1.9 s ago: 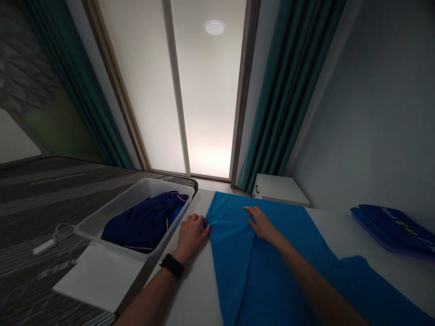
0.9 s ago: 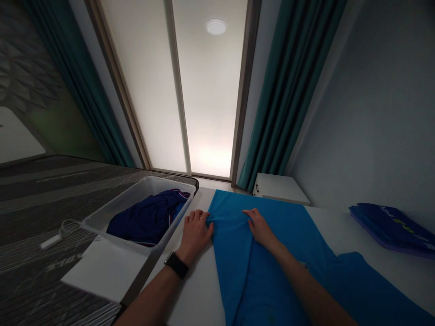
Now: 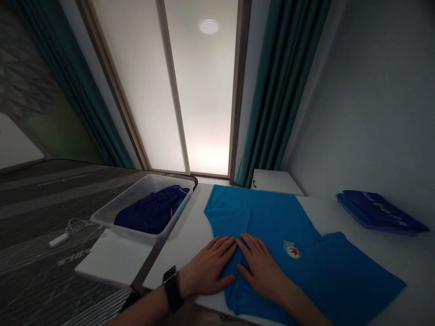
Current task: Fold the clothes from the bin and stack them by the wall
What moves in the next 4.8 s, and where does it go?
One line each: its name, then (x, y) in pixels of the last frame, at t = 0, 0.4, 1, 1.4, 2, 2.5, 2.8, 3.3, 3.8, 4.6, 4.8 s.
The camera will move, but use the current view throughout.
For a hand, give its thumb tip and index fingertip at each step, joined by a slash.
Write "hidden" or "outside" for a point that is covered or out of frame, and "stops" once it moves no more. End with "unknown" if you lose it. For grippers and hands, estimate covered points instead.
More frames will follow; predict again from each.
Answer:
bright blue T-shirt: (279, 249) (281, 253) (280, 253) (280, 250) (278, 246) (276, 244) (275, 241) (273, 238) (274, 238) stops
left hand: (234, 282)/(241, 246) (228, 294)/(238, 255) (229, 304)/(239, 255) (232, 251)/(236, 226) (231, 239)/(233, 218) (231, 241)/(233, 219) (230, 237)/(226, 214) (229, 240)/(225, 216) (228, 238)/(222, 215) unknown
right hand: (239, 265)/(234, 241) (240, 306)/(232, 305) (239, 322)/(229, 316) (247, 254)/(238, 238) (249, 206)/(247, 204) (250, 208)/(245, 203) (230, 209)/(220, 203) (222, 208)/(218, 200) (222, 208)/(221, 198) (248, 208)/(247, 204) (249, 207)/(245, 202)

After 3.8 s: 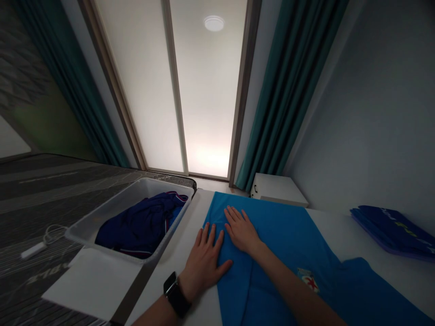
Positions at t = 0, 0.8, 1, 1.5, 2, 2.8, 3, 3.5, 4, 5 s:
bright blue T-shirt: (287, 265) (288, 268) (288, 269) (290, 268) (289, 271) (290, 276) (291, 277) (289, 278) (282, 278) (274, 266)
right hand: (225, 223)/(223, 210) (254, 223)/(252, 217) (256, 222)/(250, 215) (223, 233)/(216, 221) (235, 232)/(234, 218) (251, 240)/(253, 222) (250, 243)/(246, 224) (255, 245)/(251, 228) (286, 258)/(277, 240) (353, 264)/(335, 246)

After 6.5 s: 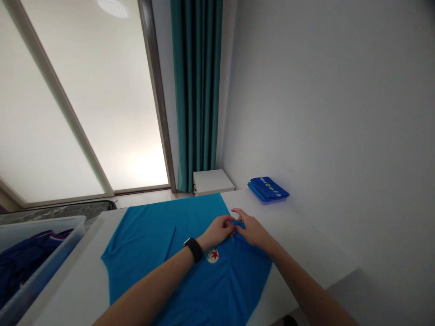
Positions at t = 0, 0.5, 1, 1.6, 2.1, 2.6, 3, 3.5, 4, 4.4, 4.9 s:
bright blue T-shirt: (188, 260) (186, 259) (187, 261) (184, 261) (184, 261) (184, 261) (181, 262) (180, 264) (177, 262) (178, 262) (181, 264)
left hand: (237, 226)/(238, 225) (234, 222)/(232, 222) (222, 216)/(223, 218) (208, 253)/(201, 253) (207, 248)/(205, 242) (204, 236)/(205, 234) (195, 226)/(198, 223) (191, 226)/(193, 227) (189, 227)/(192, 227) (184, 227)/(188, 227) (182, 231)/(186, 232)
right hand: (238, 227)/(231, 211) (257, 238)/(248, 225) (218, 245)/(211, 237) (220, 222)/(220, 222) (217, 223)/(217, 223) (214, 214)/(215, 214) (216, 214)/(217, 215) (217, 214)/(218, 216) (233, 211)/(227, 211) (225, 220)/(227, 225) (229, 219)/(225, 220)

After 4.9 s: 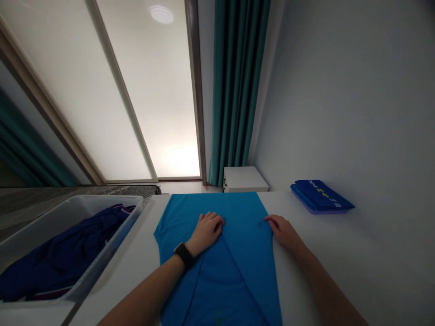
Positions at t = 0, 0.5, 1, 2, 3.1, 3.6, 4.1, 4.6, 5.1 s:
bright blue T-shirt: (217, 255) (212, 250) (211, 244) (211, 244) (213, 251) stops
left hand: (219, 224)/(223, 226) (231, 221)/(235, 220) (268, 225)/(267, 226) (253, 211)/(254, 213) (216, 208)/(218, 211) (216, 219)/(216, 222) (220, 223)/(218, 224) (218, 219)/(218, 221) (211, 212)/(212, 214)
right hand: (269, 221)/(263, 221) (278, 224)/(267, 222) (279, 231)/(271, 226) (268, 224)/(270, 226) (273, 223)/(268, 223) (261, 218)/(255, 216) (247, 209)/(249, 212) (247, 208)/(248, 210) (248, 209)/(247, 207)

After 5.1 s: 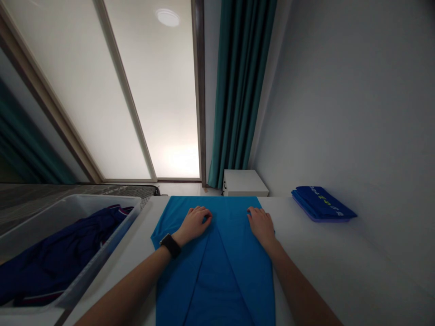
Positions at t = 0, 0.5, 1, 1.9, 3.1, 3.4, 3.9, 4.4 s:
bright blue T-shirt: (214, 258) (213, 260) (212, 262) (215, 268) (213, 275) stops
left hand: (211, 216)/(212, 219) (217, 223)/(217, 225) (218, 222)/(217, 226) (256, 286)/(261, 260) outside/(273, 298) outside/(271, 318) outside/(269, 320) outside/(269, 321)
right hand: (249, 214)/(247, 213) (249, 214)/(248, 212) (252, 217)/(251, 216) (253, 218)/(251, 216) (259, 243)/(247, 234) (264, 277)/(252, 253) (267, 298)/(259, 259) outside/(264, 292)

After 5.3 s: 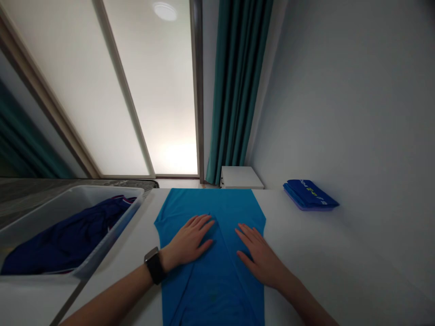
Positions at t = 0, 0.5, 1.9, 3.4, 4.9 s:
bright blue T-shirt: (212, 252) (218, 248) (215, 243) stops
left hand: (213, 242)/(218, 223) (187, 246)/(192, 220) (181, 256)/(187, 227) (194, 237)/(199, 216) (178, 204)/(177, 195)
right hand: (237, 251)/(234, 230) (213, 239)/(214, 220) unknown

